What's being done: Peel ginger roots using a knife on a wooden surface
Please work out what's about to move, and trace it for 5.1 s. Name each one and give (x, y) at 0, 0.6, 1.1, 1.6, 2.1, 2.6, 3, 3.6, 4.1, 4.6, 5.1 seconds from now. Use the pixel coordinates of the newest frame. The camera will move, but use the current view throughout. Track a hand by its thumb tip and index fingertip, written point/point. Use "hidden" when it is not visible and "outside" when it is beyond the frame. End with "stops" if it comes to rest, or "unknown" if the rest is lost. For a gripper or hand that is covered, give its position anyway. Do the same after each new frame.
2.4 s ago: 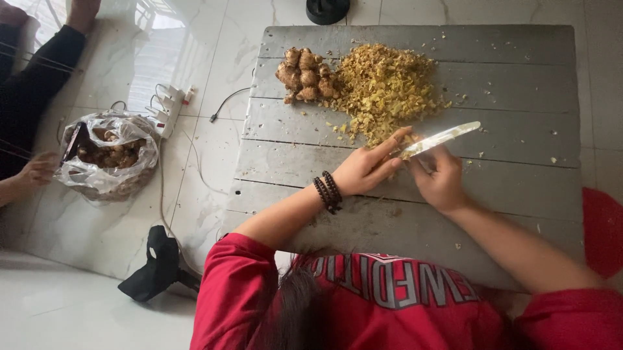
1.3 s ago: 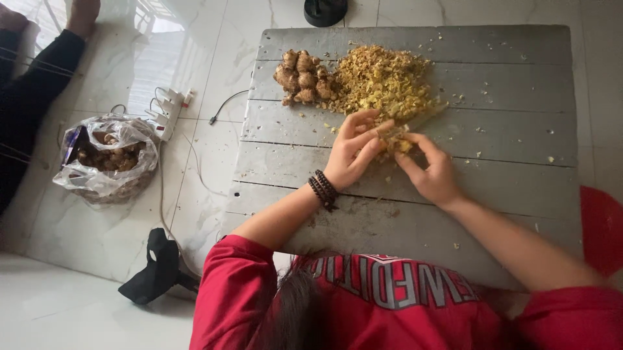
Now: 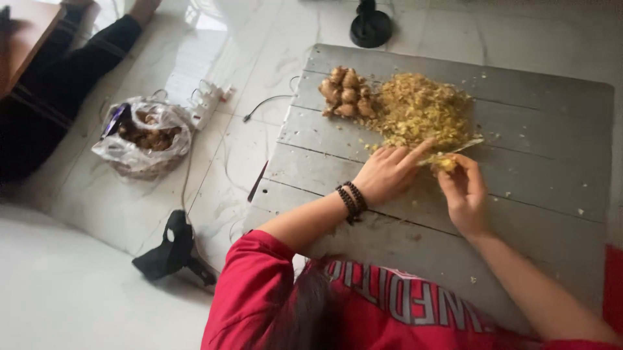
knife with yellow handle: (438, 157) (447, 157) (436, 157) (405, 149) (423, 160) (423, 159) (422, 154) (420, 151) (425, 158) (416, 147) (418, 150)
small partly peeled ginger piece: (445, 163) (438, 167) (421, 175) (454, 160) (431, 170) (429, 172) (429, 171) (429, 172) (429, 174) (435, 175) (440, 168)
left hand: (413, 167)/(430, 142) (414, 168)/(430, 151) (410, 167)/(408, 135) (365, 146)/(350, 106) (402, 174)/(399, 161) (398, 174)/(395, 171) (393, 173)/(391, 163) (394, 169)/(391, 161) (395, 175)/(396, 165) (395, 167)/(397, 135) (395, 172)/(403, 139)
right hand: (440, 174)/(449, 158) (430, 176)/(447, 166) (418, 183)/(424, 172) (447, 166)/(461, 162) (431, 179)/(438, 167) (428, 178)/(435, 172) (429, 179)/(436, 170) (431, 183)/(437, 169) (429, 184)/(438, 170) (435, 183)/(445, 171) (437, 181)/(450, 166)

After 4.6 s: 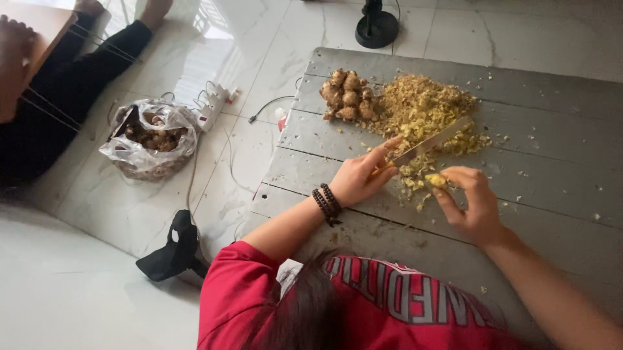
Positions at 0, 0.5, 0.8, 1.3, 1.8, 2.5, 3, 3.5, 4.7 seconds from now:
knife with yellow handle: (417, 152) (419, 154) (439, 165) (437, 169) (438, 171) (439, 171) (440, 171) stops
small partly peeled ginger piece: (436, 180) (441, 173) (432, 175) (422, 181) (421, 183) (423, 185) (423, 185) (422, 185) (428, 171)
left hand: (395, 172)/(397, 139) (395, 177)/(403, 144) (414, 184)/(420, 151) (407, 187)/(418, 156) (406, 188)/(419, 162) (409, 190)/(419, 163) (409, 191)/(419, 166) (406, 190)/(421, 163) (409, 191)/(424, 164)
right hand: (436, 188)/(445, 176) (438, 186)/(450, 171) (438, 178)/(438, 171) (432, 186)/(427, 179) (434, 188)/(428, 179) (435, 188)/(430, 183) (433, 187)/(430, 185) (436, 186)/(428, 184) (438, 183)/(429, 175)

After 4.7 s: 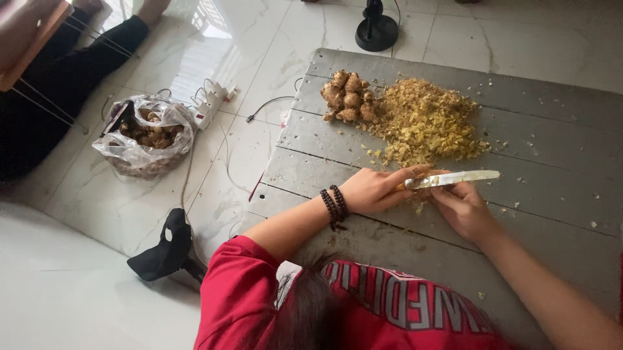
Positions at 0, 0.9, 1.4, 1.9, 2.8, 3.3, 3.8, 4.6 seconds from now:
right hand: (435, 187)/(426, 179) (437, 187)/(430, 171) (438, 188)/(428, 173) (441, 185)/(431, 173) (443, 184)/(433, 174) stops

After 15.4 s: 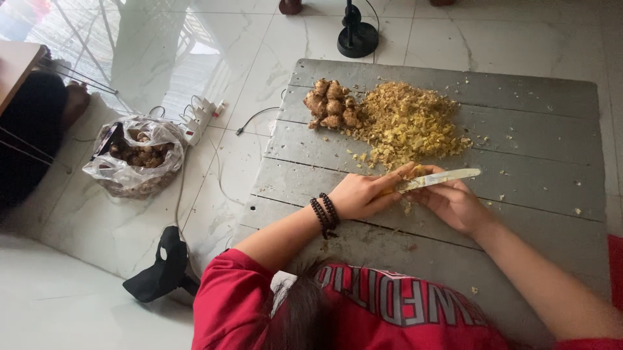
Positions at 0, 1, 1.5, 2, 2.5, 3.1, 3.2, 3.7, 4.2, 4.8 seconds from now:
left hand: (396, 198)/(408, 167) (397, 199)/(409, 173) (396, 196)/(407, 172) (397, 195)/(413, 170) (395, 189)/(405, 156) (399, 190)/(415, 165) (397, 190)/(414, 166) (396, 194)/(399, 146) (396, 193)/(408, 159) (394, 194)/(407, 165)
right hand: (429, 181)/(417, 170) (431, 182)/(418, 170) (430, 182)/(418, 170) (430, 182)/(418, 167) (426, 178)/(419, 174) (429, 181)/(416, 168) (427, 183)/(412, 168) (424, 187)/(416, 167) (419, 195)/(412, 175) (419, 194)/(411, 178)

